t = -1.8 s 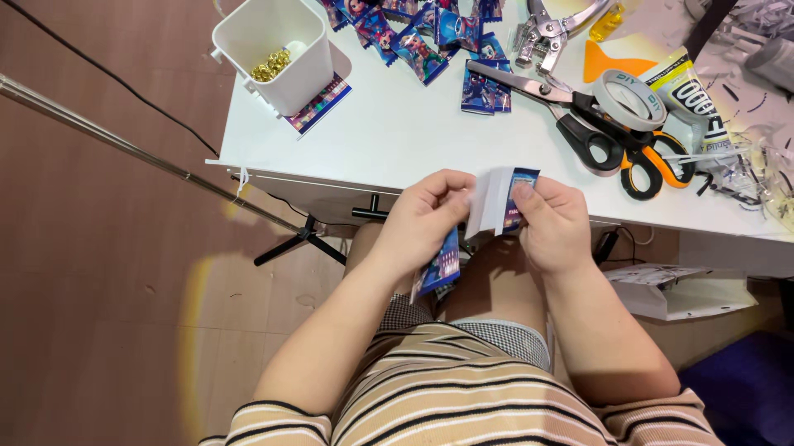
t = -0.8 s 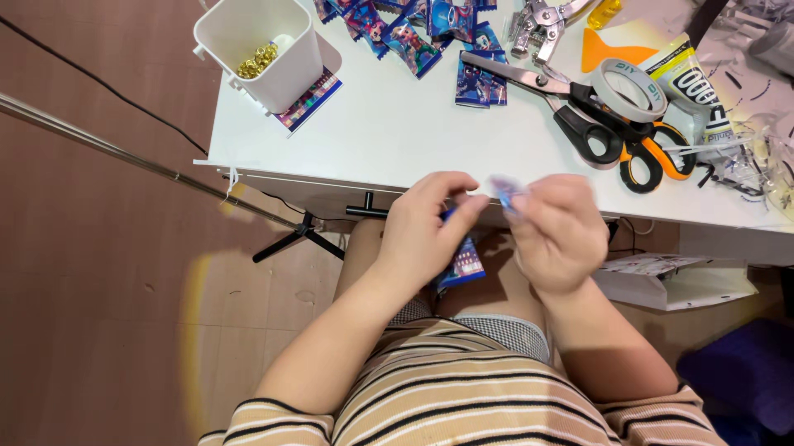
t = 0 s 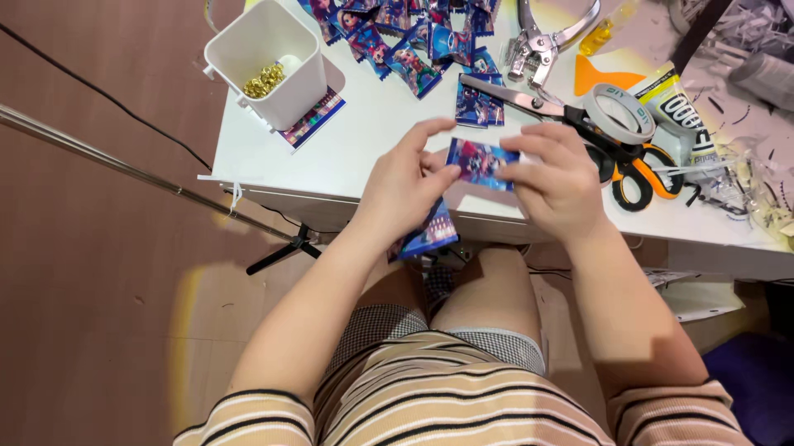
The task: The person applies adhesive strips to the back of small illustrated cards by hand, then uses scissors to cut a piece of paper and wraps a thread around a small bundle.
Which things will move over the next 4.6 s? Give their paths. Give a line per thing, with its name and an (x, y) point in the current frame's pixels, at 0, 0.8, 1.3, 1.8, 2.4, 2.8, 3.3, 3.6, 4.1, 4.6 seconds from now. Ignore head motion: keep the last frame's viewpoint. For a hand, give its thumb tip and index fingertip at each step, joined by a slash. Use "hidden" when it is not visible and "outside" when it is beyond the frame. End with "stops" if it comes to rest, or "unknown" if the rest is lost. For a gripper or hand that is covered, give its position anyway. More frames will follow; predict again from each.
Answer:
small folded blue illustrated wrapper: (481, 164) (481, 110) (485, 103) (473, 114) (462, 113) (478, 108) stops
blue illustrated card with white back: (429, 230) (442, 174) (443, 164) (431, 194) (422, 189) (435, 180) (478, 203) (473, 214) (479, 254) (483, 257)
black-handled pinking shears: (555, 113) (539, 92) (541, 105) (536, 116) (542, 114) (552, 117) stops
left hand: (454, 173)/(452, 125) (447, 114)/(458, 110) (462, 108)/(455, 89) (457, 134)/(454, 129) (446, 136)/(452, 129) (425, 99)/(430, 90) (464, 219)/(458, 163) (449, 237)/(443, 188) (478, 259)/(473, 236) (482, 259)/(481, 245)
right hand: (511, 162)/(496, 171) (535, 96)/(532, 80) (525, 101)/(519, 90) (506, 118)/(512, 103) (478, 102)/(484, 55) (494, 125)/(490, 107) (500, 205)/(519, 168) (477, 257)/(496, 206) (482, 272)/(488, 240) (502, 256)/(503, 251)

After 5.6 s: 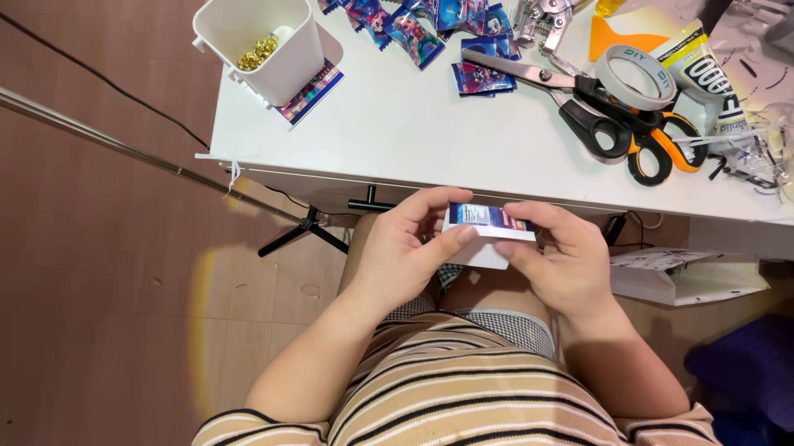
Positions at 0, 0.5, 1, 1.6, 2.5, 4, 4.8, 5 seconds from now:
blue illustrated card with white back: (488, 232) (445, 156) (442, 138) (453, 130) stops
roll of white double-sided tape: (635, 78) (635, 78) (636, 64) (512, 147) (503, 159) (516, 110) (512, 112) (509, 112)
left hand: (469, 231)/(466, 196) (450, 165)/(449, 177) (450, 180)/(449, 165) (466, 179)/(466, 168) (464, 182)/(460, 174) (441, 182)/(444, 177) (443, 193)/(454, 181) (441, 189)/(457, 175)
right hand: (494, 245)/(511, 209) (521, 177)/(516, 159) (655, 95)/(643, 84) (503, 188)/(516, 176) (487, 193)/(497, 180) (482, 163)/(489, 149) (481, 161)/(483, 147) (479, 161)/(480, 146)

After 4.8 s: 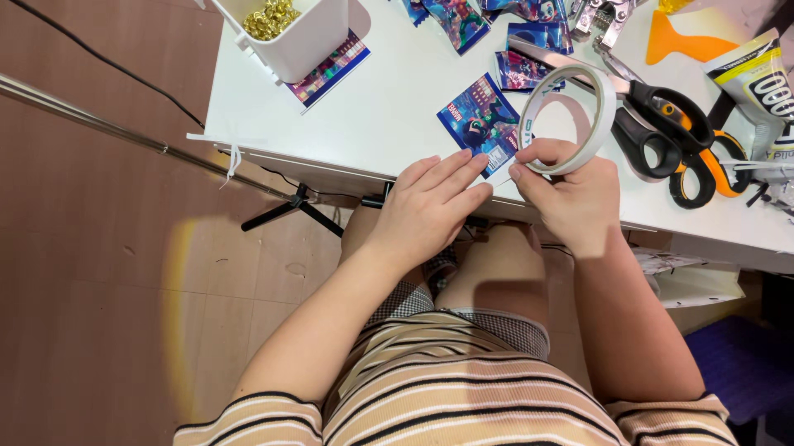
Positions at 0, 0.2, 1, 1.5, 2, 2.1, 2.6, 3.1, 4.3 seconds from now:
blue illustrated card with white back: (484, 126) (484, 126) (484, 126) (484, 126) (484, 126) (484, 124) (485, 146) (480, 231) (453, 224)
roll of white double-sided tape: (567, 119) (565, 119) (602, 97) (593, 93) (578, 93) (569, 87) (555, 98) (545, 146) (531, 152)
orange and black scissors: (691, 149) (691, 149) (691, 149) (691, 149) (691, 149) (691, 149) (691, 149) (691, 149) (762, 111)
left hand: (474, 200)/(488, 189) (473, 197)/(493, 183) (473, 192)/(492, 183) (475, 190)/(491, 183) (474, 190)/(490, 184) (477, 193)/(493, 179) (494, 200)/(510, 178) (479, 210)/(477, 203) (443, 201)/(439, 192)
right hand: (518, 168)/(522, 152) (516, 167)/(520, 151) (548, 143)/(556, 130) (540, 139)/(553, 121) (538, 140)/(548, 121) (540, 135)/(550, 113) (551, 150)/(560, 140) (535, 172)/(531, 166) (790, 162)/outside

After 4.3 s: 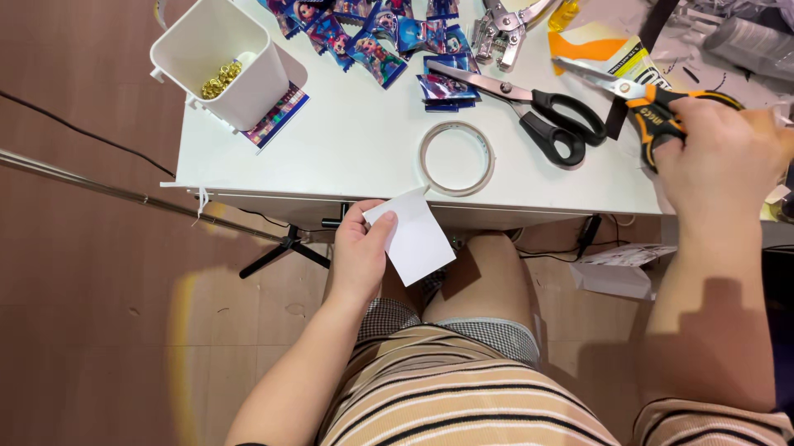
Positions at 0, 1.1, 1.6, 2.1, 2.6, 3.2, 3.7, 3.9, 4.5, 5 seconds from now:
blue illustrated card with white back: (413, 237) (409, 239) (418, 241) (419, 242) (416, 247) (451, 240) (480, 187) (485, 227) (468, 260) (408, 203)
roll of white double-sided tape: (455, 157) (455, 157) (455, 157) (455, 157) (455, 157) (460, 174) (452, 154) stops
orange and black scissors: (648, 99) (524, 258) (464, 273) (463, 259) (462, 254) (475, 275) (518, 278) (576, 250) (542, 211) (471, 281)
left hand: (390, 214)/(388, 207) (391, 208)/(392, 205) (394, 210)/(398, 210) (397, 212)/(400, 213) (396, 217)/(398, 219) (467, 196)/(462, 194) (441, 198)/(437, 181) (478, 263)/(466, 241) (452, 291)/(434, 209) (418, 248)/(400, 189)
right hand: (684, 138)/(679, 104) (515, 316)/(499, 255) (465, 314)/(462, 306) (450, 296)/(446, 275) (447, 294)/(445, 252) (475, 319)/(463, 274) (505, 339)/(494, 271) (515, 304)/(532, 235) (484, 263)/(505, 204) (465, 351)/(447, 265)

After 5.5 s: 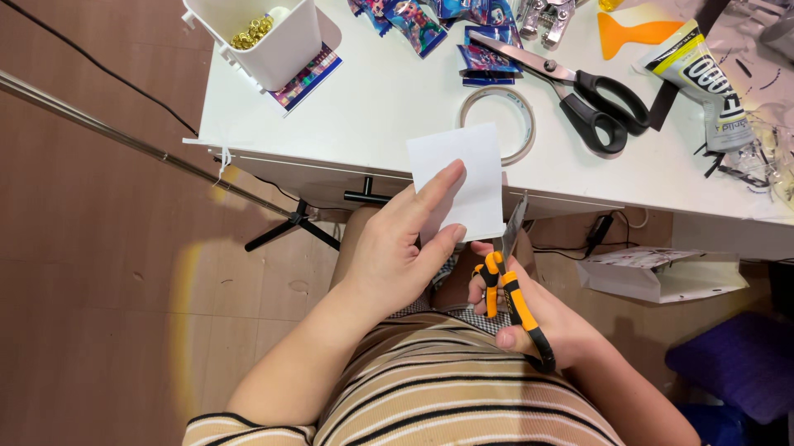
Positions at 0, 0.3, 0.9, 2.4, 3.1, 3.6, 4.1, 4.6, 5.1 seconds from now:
blue illustrated card with white back: (458, 185) (459, 185) (460, 189) (471, 226) (435, 200) (439, 206) stops
orange and black scissors: (502, 265) (504, 266) (502, 264) (550, 222) (479, 261) stops
left hand: (456, 230)/(455, 168) (457, 232)/(456, 170) (458, 232)/(459, 179) (493, 262)/(486, 235) (461, 223)/(457, 214) (463, 228)/(458, 219) (464, 230)/(462, 231) (466, 229)/(466, 228) (467, 231)/(459, 202)
right hand: (498, 334)/(471, 250) (502, 336)/(472, 250) (488, 327)/(475, 264) (500, 286)/(506, 211) (466, 339)/(449, 239) (466, 340)/(453, 241) (466, 341)/(453, 241) (459, 332)/(453, 257) (450, 322)/(462, 268)

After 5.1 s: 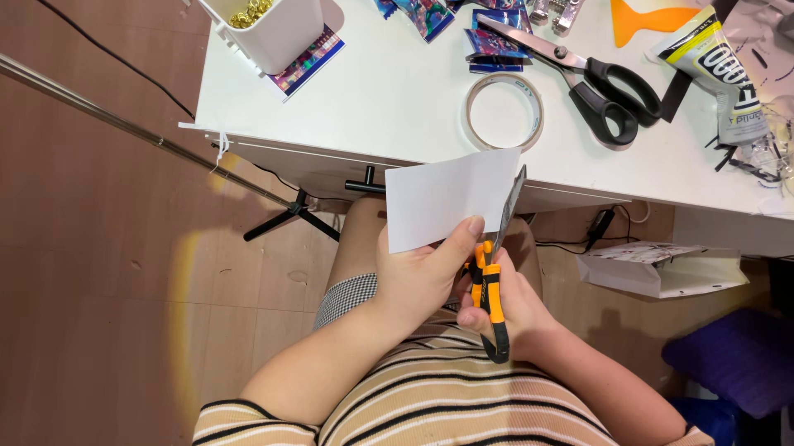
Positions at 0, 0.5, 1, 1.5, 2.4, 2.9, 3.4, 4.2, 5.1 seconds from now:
blue illustrated card with white back: (450, 199) (452, 198) (462, 201) (460, 200) (474, 217) (480, 221) (442, 184) (435, 136) (439, 126)
orange and black scissors: (489, 253) (492, 250) (495, 247) (498, 251) (508, 257) (512, 256) (587, 193) (615, 161) (586, 168)
left hand: (476, 224)/(468, 193) (479, 224)/(473, 201) (487, 223)/(469, 205) (490, 223)/(479, 206) (492, 239)/(473, 225) (494, 239)/(479, 228) (454, 205)/(454, 203) (412, 146)/(423, 133) (448, 125)/(451, 122)
right hand: (455, 316)/(467, 261) (458, 304)/(474, 261) (460, 299)/(478, 261) (461, 308)/(473, 255) (471, 304)/(485, 257) (476, 285)/(496, 252) (530, 246)/(559, 195) (604, 217)/(632, 162) (568, 224)/(599, 172)

